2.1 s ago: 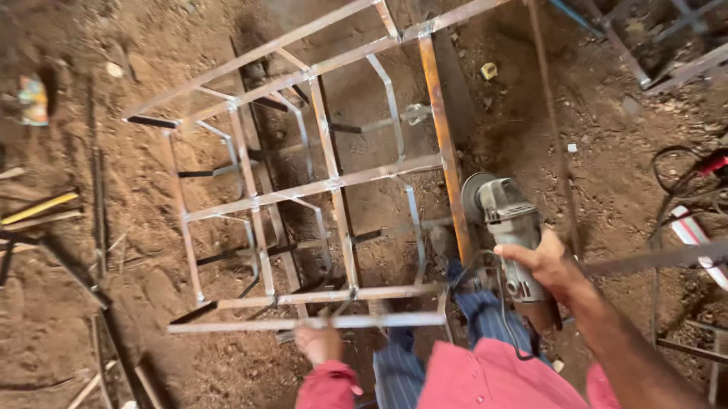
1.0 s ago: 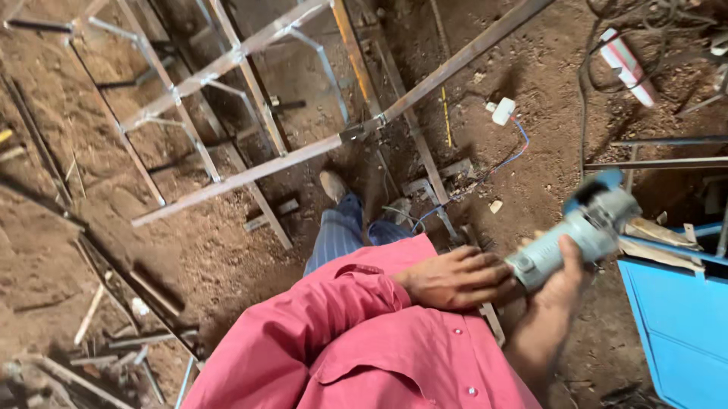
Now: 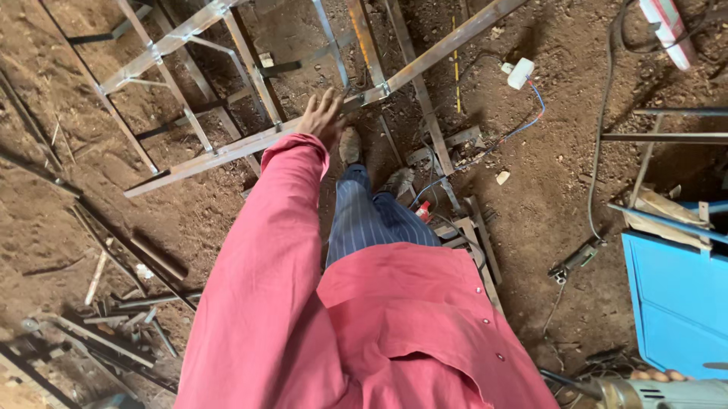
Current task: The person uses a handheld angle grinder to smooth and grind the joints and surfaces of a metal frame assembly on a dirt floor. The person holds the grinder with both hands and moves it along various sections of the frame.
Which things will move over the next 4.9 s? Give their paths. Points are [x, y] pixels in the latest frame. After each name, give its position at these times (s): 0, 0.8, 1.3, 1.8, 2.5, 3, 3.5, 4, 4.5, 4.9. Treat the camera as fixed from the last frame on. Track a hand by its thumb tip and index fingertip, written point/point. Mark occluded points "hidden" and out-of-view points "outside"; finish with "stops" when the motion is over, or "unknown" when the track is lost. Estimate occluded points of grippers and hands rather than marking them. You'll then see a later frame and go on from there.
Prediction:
grey angle grinder: [677, 396] outside [659, 396] outside [496, 163] [404, 157] [370, 145] [366, 144] [371, 143] [381, 138]
left hand: [337, 130]/[347, 113] [344, 124]/[334, 107] [344, 131]/[335, 109] [343, 124]/[334, 116] [491, 235]/[475, 189] [427, 210]/[399, 173] [399, 163]/[377, 155] [394, 160]/[379, 149] [395, 161]/[377, 153] [400, 164]/[374, 157]
right hand: [724, 367]/[681, 335] outside/[666, 372] outside/[705, 381] outside [497, 168]/[489, 151] [396, 177]/[397, 160] [363, 167]/[374, 142] [360, 165]/[370, 139] [363, 164]/[371, 140] [375, 158]/[377, 139]

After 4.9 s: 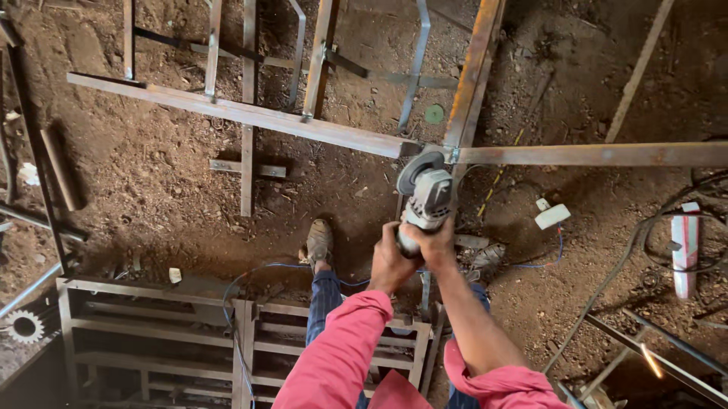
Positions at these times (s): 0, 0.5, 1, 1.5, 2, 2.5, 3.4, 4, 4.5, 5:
grey angle grinder: [423, 207] [398, 212] [405, 207] [402, 206] [409, 210] [401, 212] [410, 218] [411, 215] [398, 216] [391, 216]
left hand: [425, 249]/[400, 223] [412, 261]/[409, 238] [416, 256]/[414, 236] [417, 255]/[411, 234] [413, 262]/[400, 238] [420, 274]/[407, 248] [416, 275]/[395, 253] [422, 277]/[404, 252] [401, 270]/[391, 242] [397, 273]/[391, 248]
right hand: [404, 226]/[417, 206] [374, 237]/[407, 214] [382, 231]/[412, 211] [379, 232]/[405, 212] [390, 231]/[399, 213] [384, 239]/[399, 218] [401, 233]/[396, 221] [395, 235]/[405, 216] [378, 237]/[393, 218] [364, 237]/[394, 219]

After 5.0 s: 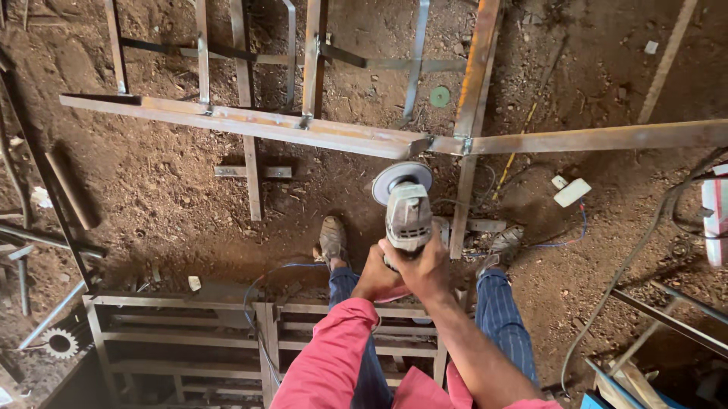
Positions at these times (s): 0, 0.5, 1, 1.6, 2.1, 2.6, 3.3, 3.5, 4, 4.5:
grey angle grinder: [407, 218] [409, 213] [413, 217] [423, 216] [432, 213] [424, 213] [414, 212] [414, 213] [416, 221] [395, 216]
left hand: [417, 276]/[409, 249] [418, 262]/[413, 234] [417, 268]/[402, 239] [436, 271]/[423, 242] [458, 279]/[435, 256] [453, 280]/[435, 254] [459, 280]/[437, 252] [453, 279]/[435, 248] [416, 278]/[405, 246] [396, 273]/[387, 241]
right hand: [381, 246]/[411, 224] [386, 239]/[414, 218] [396, 243]/[406, 220] [405, 240]/[424, 217] [420, 236]/[439, 214] [409, 240]/[441, 213] [404, 242]/[442, 218] [400, 246]/[443, 224] [393, 239]/[414, 226] [372, 241]/[403, 224]

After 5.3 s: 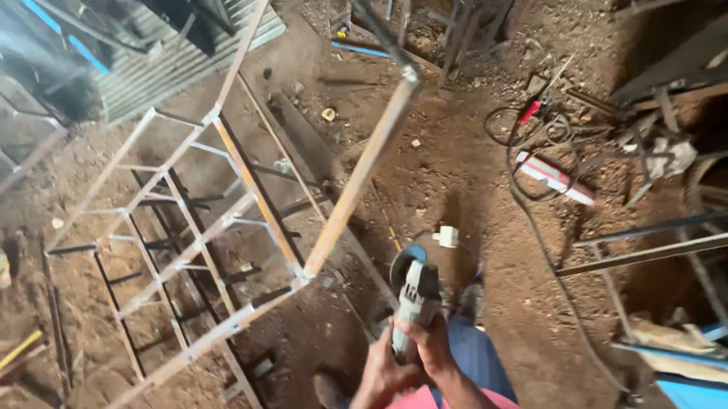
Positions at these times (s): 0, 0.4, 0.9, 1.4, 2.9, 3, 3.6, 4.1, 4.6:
grey angle grinder: [413, 304] [578, 245] outside outside outside [577, 9] [507, 71] [507, 65] [509, 57]
left hand: [420, 358]/[403, 320] [490, 299]/[475, 266] [444, 140]/[416, 113] [449, 62]/[422, 66] [561, 72]/[529, 66] [608, 73]/[554, 59] [579, 102]/[555, 90] [579, 98]/[555, 88] [584, 89]/[559, 85]
right hand: [399, 323]/[400, 306] [565, 253]/[572, 228] outside outside [600, 1]/outside [565, 43]/[564, 16] [520, 99]/[520, 57] [522, 94]/[520, 57] [525, 87]/[515, 53]

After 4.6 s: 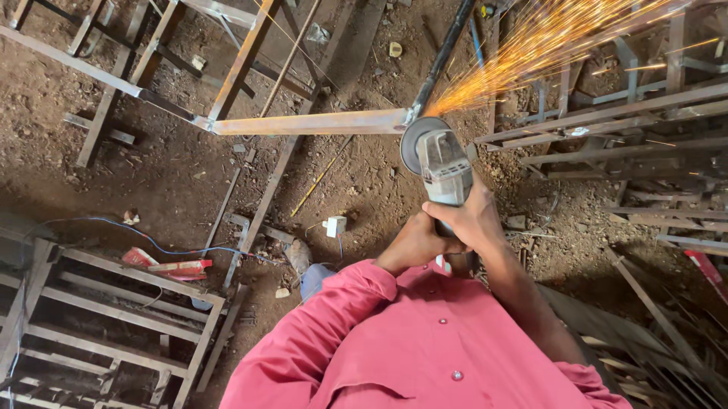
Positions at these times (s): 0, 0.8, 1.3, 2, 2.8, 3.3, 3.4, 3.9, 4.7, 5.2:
grey angle grinder: [444, 176] [438, 181] [441, 187] [393, 187] [425, 186] [407, 180] [402, 181] [452, 179] [588, 123] [598, 121]
left hand: [460, 248]/[456, 229] [450, 249]/[441, 232] [441, 250]/[430, 221] [377, 235]/[365, 184] [419, 243]/[397, 199] [411, 227]/[406, 205] [404, 227]/[402, 207] [410, 241]/[415, 197] [423, 129]/[410, 109] [418, 131]/[406, 108]
right hand: [428, 207]/[451, 177] [422, 209]/[446, 182] [420, 209]/[444, 189] [379, 201]/[382, 181] [414, 200]/[412, 189] [394, 201]/[425, 182] [387, 199]/[419, 183] [427, 188]/[436, 178] [579, 125]/[579, 112] [597, 113]/[591, 103]

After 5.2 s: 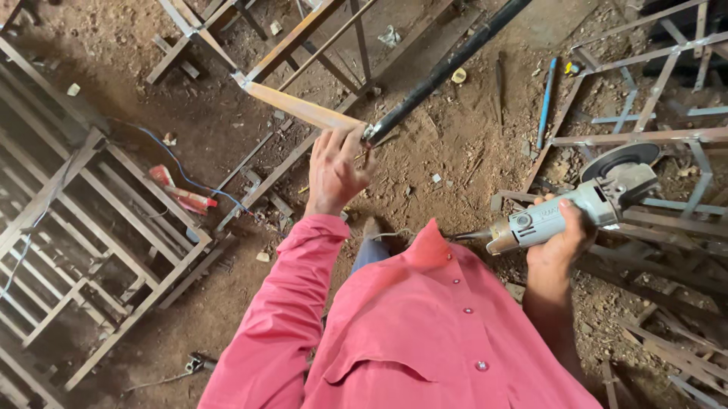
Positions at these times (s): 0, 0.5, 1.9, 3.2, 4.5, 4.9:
grey angle grinder: [569, 212] [569, 207] [715, 48] outside outside [602, 144]
left hand: [368, 149]/[360, 123] [374, 152]/[366, 127] [391, 150]/[355, 133] [389, 150]/[368, 120] [558, 149]/[555, 100] [510, 224]/[535, 159]
right hand: [567, 202]/[572, 191] [564, 201]/[572, 188] [723, 36]/[691, 37] outside/[715, 57] outside [608, 146]/[587, 133]

